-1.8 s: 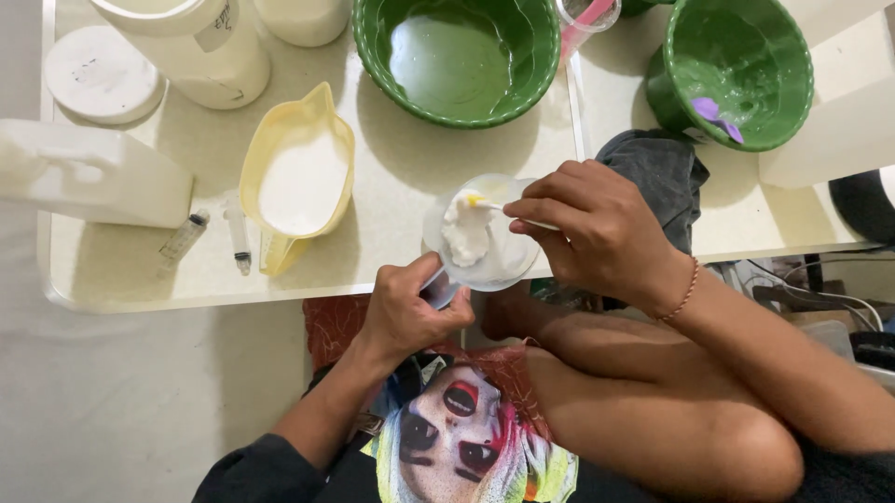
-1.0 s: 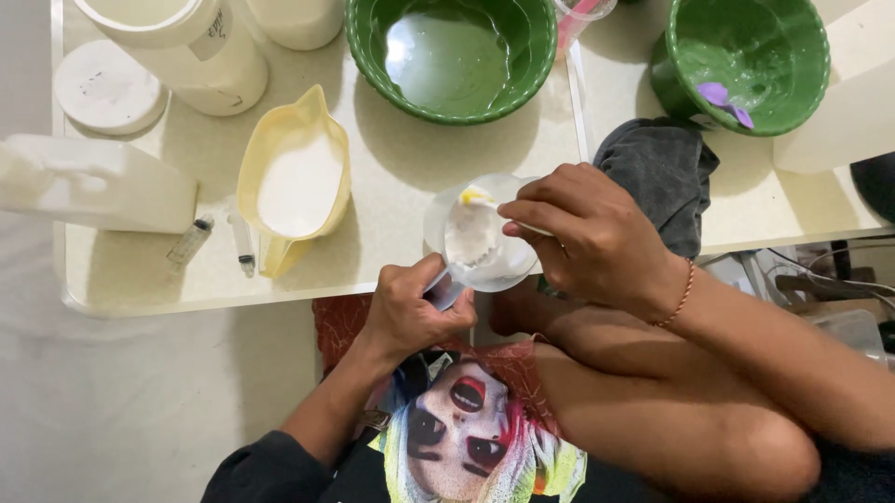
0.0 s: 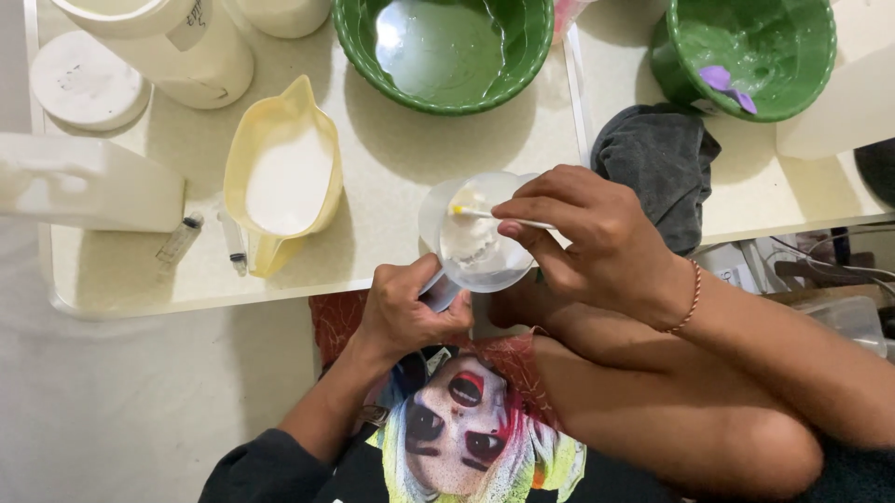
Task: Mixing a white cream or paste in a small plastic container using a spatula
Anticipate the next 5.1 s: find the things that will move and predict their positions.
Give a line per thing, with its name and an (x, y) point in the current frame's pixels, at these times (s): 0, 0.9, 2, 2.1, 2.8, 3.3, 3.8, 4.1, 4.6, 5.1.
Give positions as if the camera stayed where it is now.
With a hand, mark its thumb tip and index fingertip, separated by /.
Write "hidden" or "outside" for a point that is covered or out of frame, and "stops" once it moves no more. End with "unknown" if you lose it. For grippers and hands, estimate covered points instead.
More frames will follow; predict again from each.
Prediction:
clear plastic measuring jug: (478, 233) (476, 227) (469, 203) (471, 203) (485, 216) (484, 230) (472, 219) (475, 212) (481, 221) (478, 222)
white spatula with yellow head: (503, 218) (568, 232) (642, 234) (648, 237) (670, 214) (649, 208) (623, 214) (587, 217) (608, 201) (605, 223)
left hand: (462, 294)/(438, 290) (429, 270)/(405, 287) (417, 236)/(379, 258) (420, 238)/(385, 261) (464, 281)/(425, 293) (488, 292)/(443, 301) (483, 275)/(442, 289) (490, 267)/(448, 290) (488, 284)/(443, 304) (483, 283)/(438, 303)
right hand: (505, 229)/(496, 210) (588, 246)/(577, 243) (738, 255)/(692, 251) (742, 249)/(697, 256) (723, 231)/(715, 218) (692, 210)/(678, 204) (657, 212)/(645, 205) (628, 195)/(608, 203) (636, 210)/(631, 196) (650, 235)/(633, 224)

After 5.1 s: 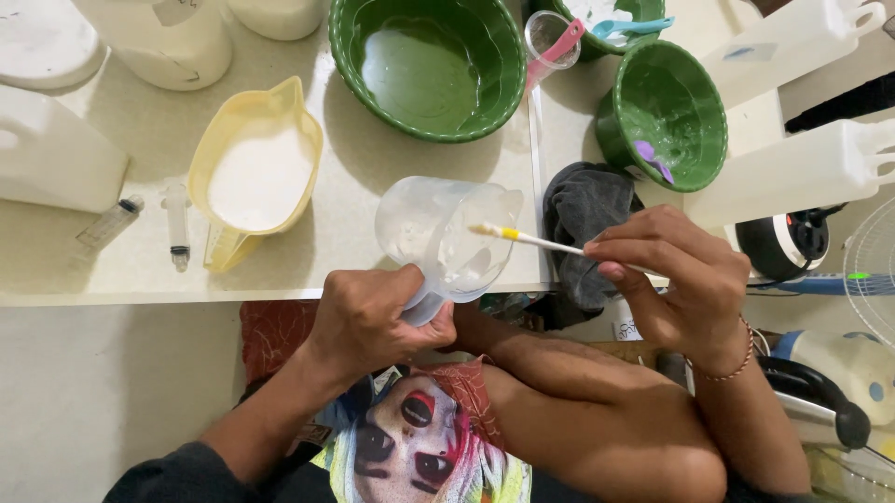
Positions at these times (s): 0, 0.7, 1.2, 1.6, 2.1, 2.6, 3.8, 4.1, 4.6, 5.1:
clear plastic measuring jug: (446, 239) (443, 234) (439, 221) (435, 213) (437, 210) (441, 216) (471, 254) (469, 251) (471, 251) (466, 244)
white spatula with yellow head: (566, 249) (560, 239) (561, 233) (543, 250) (528, 261) (525, 230) (533, 279) (524, 257) (505, 273) (521, 251)
left hand: (445, 298)/(400, 313) (452, 298)/(400, 315) (449, 295)/(398, 313) (450, 283)/(404, 303) (458, 281)/(410, 302) (457, 295)/(407, 311) (439, 319)/(398, 316) (438, 315)/(413, 309) (444, 311)/(438, 286) (439, 307)/(428, 281)
right hand: (603, 262)/(588, 252) (591, 259)/(581, 243) (603, 246)/(587, 231) (579, 261)/(565, 250) (564, 259)/(544, 255) (558, 245)/(541, 230) (567, 297)/(544, 271) (539, 277)/(532, 260) (530, 275)/(506, 267) (532, 269)/(524, 257)

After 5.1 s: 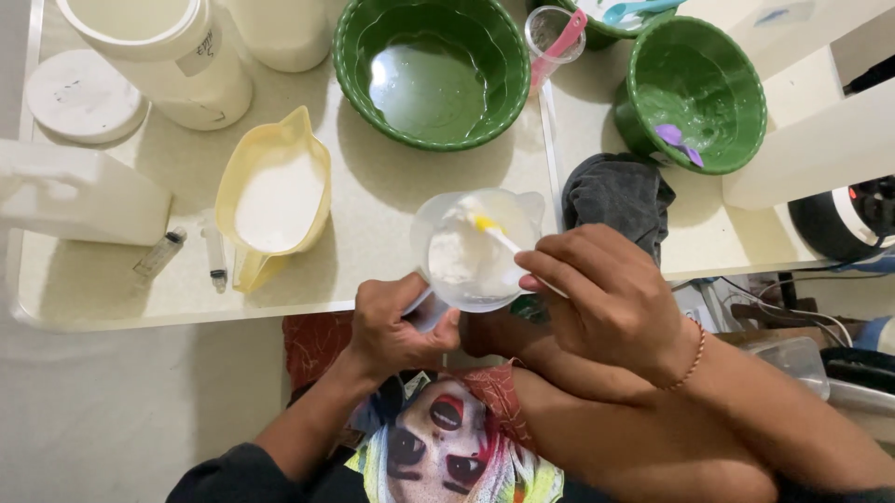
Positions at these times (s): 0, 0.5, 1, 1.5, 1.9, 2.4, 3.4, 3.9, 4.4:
left hand: (451, 312)/(441, 288) (459, 309)/(426, 316) (480, 319)/(433, 329) (469, 313)/(424, 325) (465, 314)/(417, 325) (469, 310)/(424, 320) (462, 310)/(418, 322) (469, 313)/(425, 323) (469, 314)/(427, 324)
right hand: (531, 271)/(522, 259) (538, 258)/(534, 246) (520, 262)/(506, 245) (528, 266)/(516, 261) (532, 268)/(516, 262) (528, 267)/(512, 263) (535, 267)/(519, 263) (544, 256)/(528, 250) (537, 255)/(523, 248)

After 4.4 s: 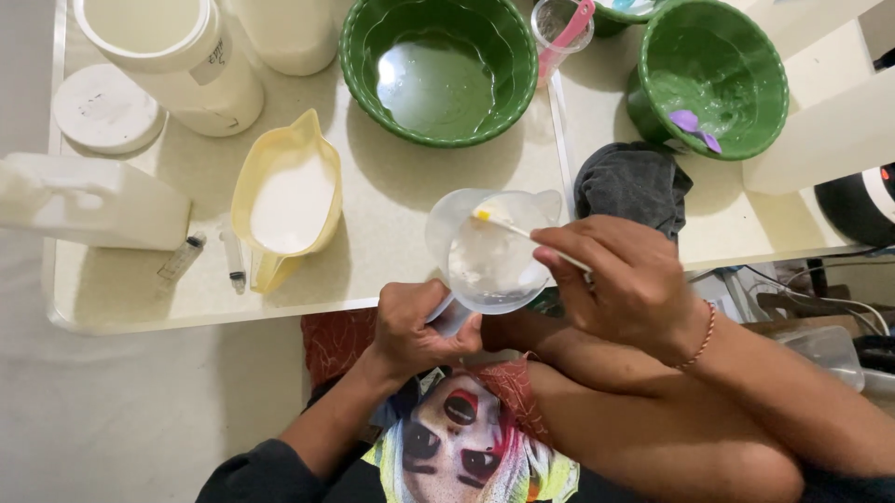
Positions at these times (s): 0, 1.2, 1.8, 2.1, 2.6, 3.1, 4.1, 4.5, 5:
white spatula with yellow head: (531, 239) (503, 285) (513, 264) (508, 259) (501, 272) (513, 268) (523, 244) (520, 260) (523, 249)
left hand: (481, 310)/(441, 321) (483, 307)/(438, 317) (490, 313)/(446, 321) (480, 308)/(437, 319) (468, 306)/(427, 316) (464, 311)/(450, 297) (480, 314)/(446, 318) (472, 313)/(430, 323) (475, 321)/(431, 329)
right hand: (547, 249)/(533, 243) (510, 299)/(500, 285) (522, 276)/(507, 265) (523, 292)/(504, 265) (521, 290)/(507, 285) (523, 299)/(517, 275) (526, 263)/(523, 245) (541, 283)/(525, 261) (531, 262)/(522, 250)

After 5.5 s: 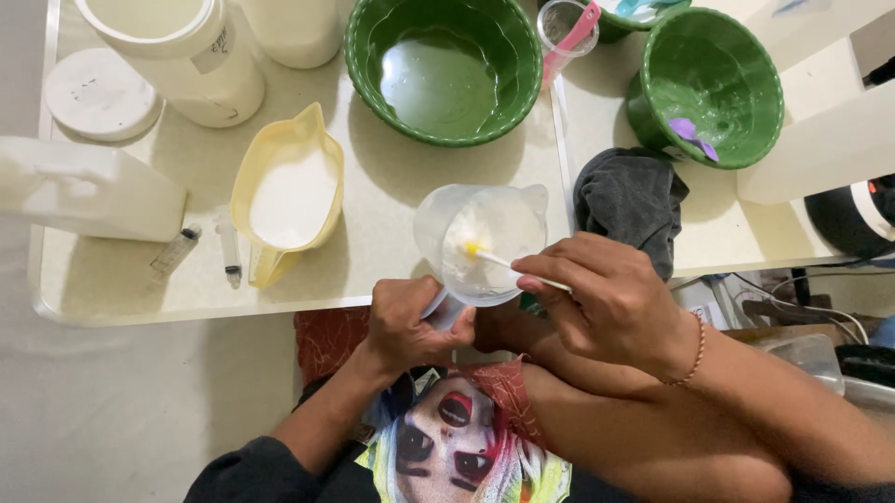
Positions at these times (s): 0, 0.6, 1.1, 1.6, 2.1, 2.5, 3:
clear plastic measuring jug: (480, 243) (488, 250) (484, 250) (479, 244) (472, 238) (468, 229) (464, 224)
white spatula with yellow head: (515, 267) (530, 252) (512, 237) (503, 228) (495, 242) (514, 218) (498, 264)
left hand: (475, 306)/(434, 313) (480, 317)/(438, 322) (484, 312)/(445, 312) (489, 304)/(446, 316) (485, 301)/(435, 315) (492, 293)/(443, 309) (484, 288)/(440, 306)
right hand: (524, 274)/(514, 272) (537, 265)/(523, 258) (556, 259)/(517, 236) (557, 255)/(523, 238) (554, 258)/(513, 242) (573, 239)/(524, 216) (522, 267)/(497, 260)

